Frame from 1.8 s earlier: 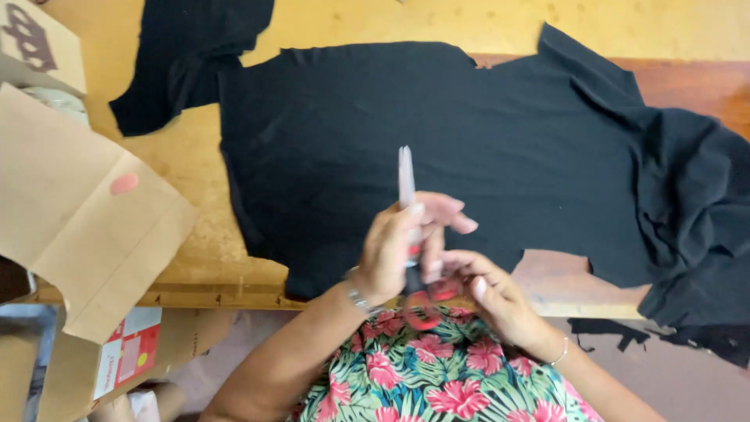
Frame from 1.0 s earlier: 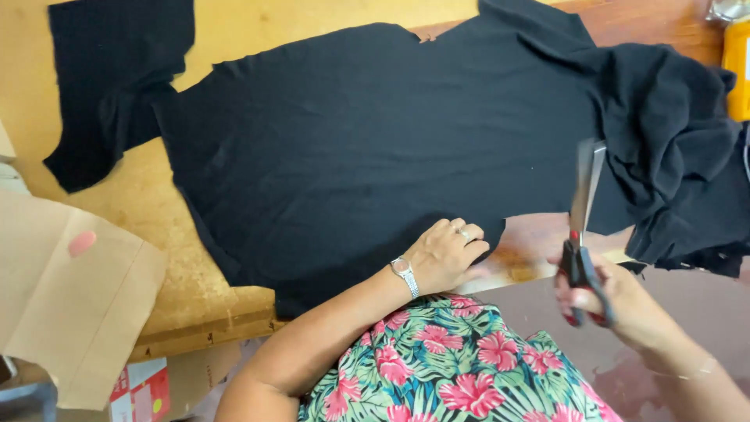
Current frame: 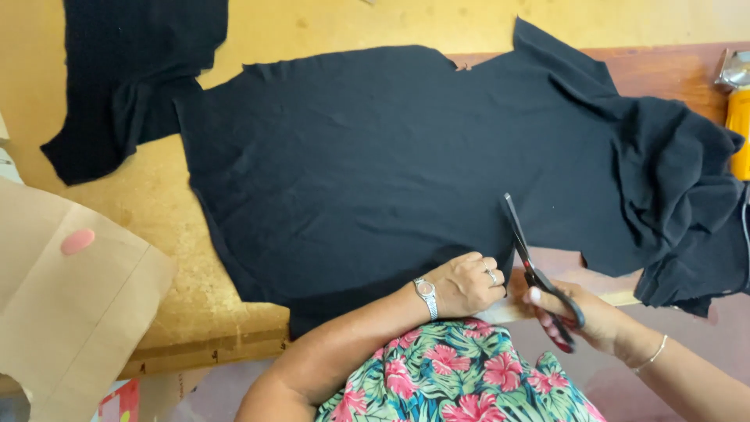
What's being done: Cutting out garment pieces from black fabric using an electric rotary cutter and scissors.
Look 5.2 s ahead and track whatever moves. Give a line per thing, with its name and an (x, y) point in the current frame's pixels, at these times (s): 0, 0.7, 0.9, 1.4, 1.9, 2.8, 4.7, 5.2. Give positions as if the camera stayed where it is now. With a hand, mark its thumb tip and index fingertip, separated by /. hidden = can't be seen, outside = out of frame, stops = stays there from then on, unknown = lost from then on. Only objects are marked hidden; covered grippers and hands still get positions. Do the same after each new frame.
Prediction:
red and black handled scissors: (531, 270) (508, 209) (493, 174) (484, 138) (501, 15) (498, 9) stops
black fabric panel with rounded corner: (349, 182) (339, 185) (336, 186) (337, 189) (342, 190) (338, 158) stops
large notched black fabric panel: (580, 158) (580, 158) (580, 158) (580, 158) (580, 158) (558, 147) (338, 42) (351, 97)
long black fabric offcut strip: (697, 246) (697, 246) (697, 246) (697, 246) (697, 246) (697, 246) (678, 184) hidden
left hand: (499, 283)/(489, 294) (503, 293)/(488, 295) (498, 291)/(490, 295) (497, 289)/(487, 300) (496, 280)/(484, 298) (532, 252)/(546, 219) unknown
right hand: (528, 294)/(536, 309) (503, 223)/(509, 243) (496, 176)/(482, 210) (479, 140)/(485, 174) (480, 46)/(507, 51) (574, 217)/(577, 217) (726, 108)/(710, 116) unknown

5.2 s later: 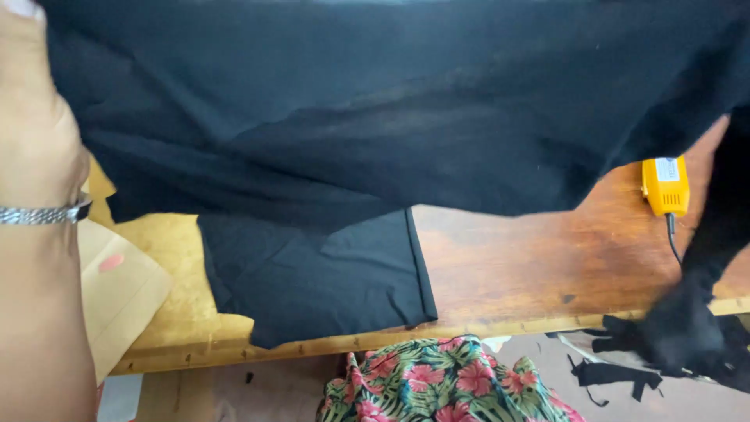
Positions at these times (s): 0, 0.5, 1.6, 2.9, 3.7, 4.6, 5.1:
red and black handled scissors: (431, 97) (431, 97) (431, 97) (421, 91) (569, 278) (497, 227) (473, 215)
large notched black fabric panel: (321, 164) (315, 212) (341, 270) (343, 260) (344, 264) (348, 276) (346, 279)
long black fabric offcut strip: hidden hidden (569, 244) (528, 177) stops

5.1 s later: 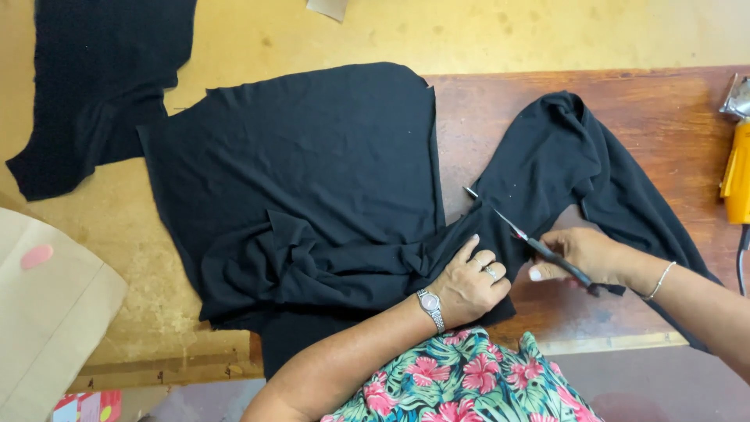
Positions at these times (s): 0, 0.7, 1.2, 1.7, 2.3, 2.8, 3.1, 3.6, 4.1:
red and black handled scissors: (536, 245) (552, 18) outside stops
large notched black fabric panel: (346, 270) (389, 275) (389, 275) (389, 275) (362, 287) (344, 352) outside (321, 229) (340, 210)
long black fabric offcut strip: (580, 152) (580, 152) hidden hidden (632, 264) stops
left hand: (499, 278)/(497, 285) (358, 257)/(355, 238) (296, 254)/(277, 230) (287, 248)/(277, 234) (256, 278)/(256, 277) outside outside (31, 117)/(69, 130) (331, 271)/(283, 233)
right hand: (525, 276)/(540, 269) (566, 48)/(575, 26) unknown

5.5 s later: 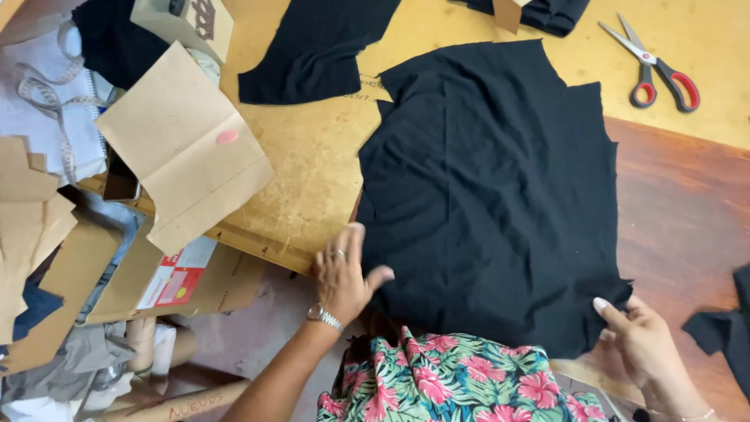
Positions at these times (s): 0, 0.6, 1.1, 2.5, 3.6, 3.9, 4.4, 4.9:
large notched black fabric panel: (492, 199) (500, 233) (540, 140) (475, 188) (463, 177) (475, 192) (567, 250) outside
left hand: (391, 272)/(357, 231) (343, 154)/(332, 126) (303, 106)/(296, 58) (435, 138)/(427, 100) (560, 215)/(553, 227) (589, 169)/(609, 169) (625, 130)/(634, 132) outside
right hand: (600, 305)/(599, 301) (692, 245)/(693, 248) outside (536, 149)/(569, 121) (549, 294)/(567, 303) (549, 312)/(564, 302) (723, 375)/(736, 369) (744, 392)/(732, 356)

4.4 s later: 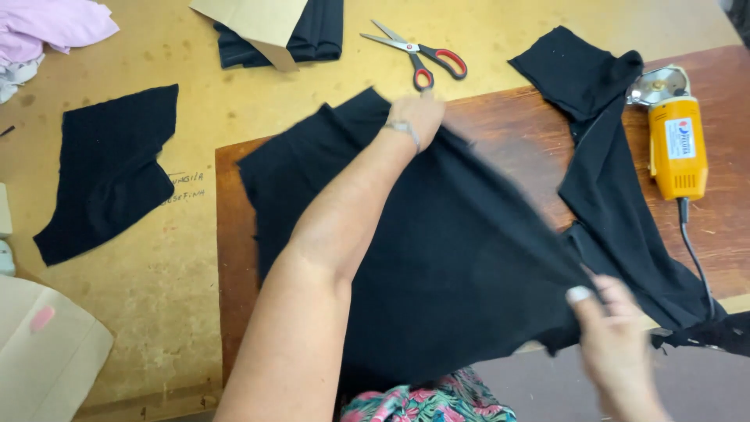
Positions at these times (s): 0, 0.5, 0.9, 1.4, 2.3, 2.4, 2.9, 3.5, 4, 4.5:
black fabric panel with rounded corner: hidden hidden (376, 203) (292, 254) (292, 254) (292, 254) (313, 229) (324, 226) (327, 225) (331, 220)
large notched black fabric panel: (416, 252) (572, 156) (465, 325) (373, 341) stops
left hand: (426, 112)/(436, 109) outside (232, 125)/(256, 117) (283, 299)/(255, 256) (252, 349)/(223, 327) (265, 350)/(247, 334) (269, 294)/(268, 294) (272, 312)/(274, 307) (265, 314)/(265, 317) (252, 357)/(256, 359)
right hand: (583, 288)/(591, 276) (546, 348)/(519, 325) (283, 353)/(271, 317) (398, 288)/(403, 246) (459, 286)/(453, 271) (435, 291)/(433, 277) (449, 256)/(446, 248) (417, 263)/(418, 258) (434, 259)/(429, 257) (463, 314)/(451, 298)

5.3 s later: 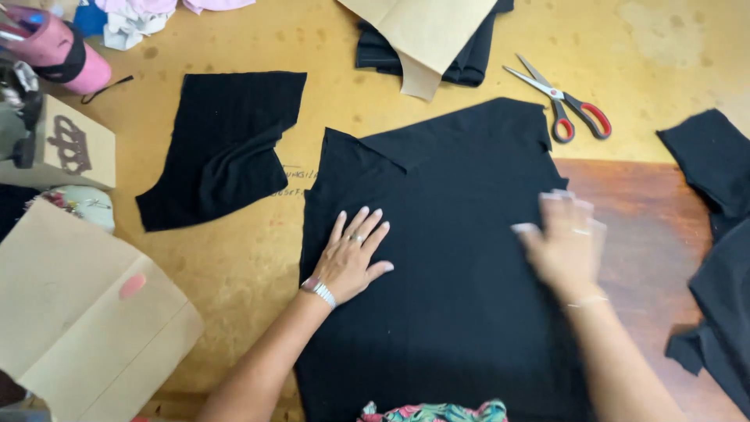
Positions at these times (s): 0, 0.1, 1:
left hand: (394, 265)/(390, 224) (400, 260)/(397, 219) (382, 172)/(376, 166)
right hand: (521, 230)/(544, 199) (546, 212)/(570, 189) (482, 190)/(488, 167)

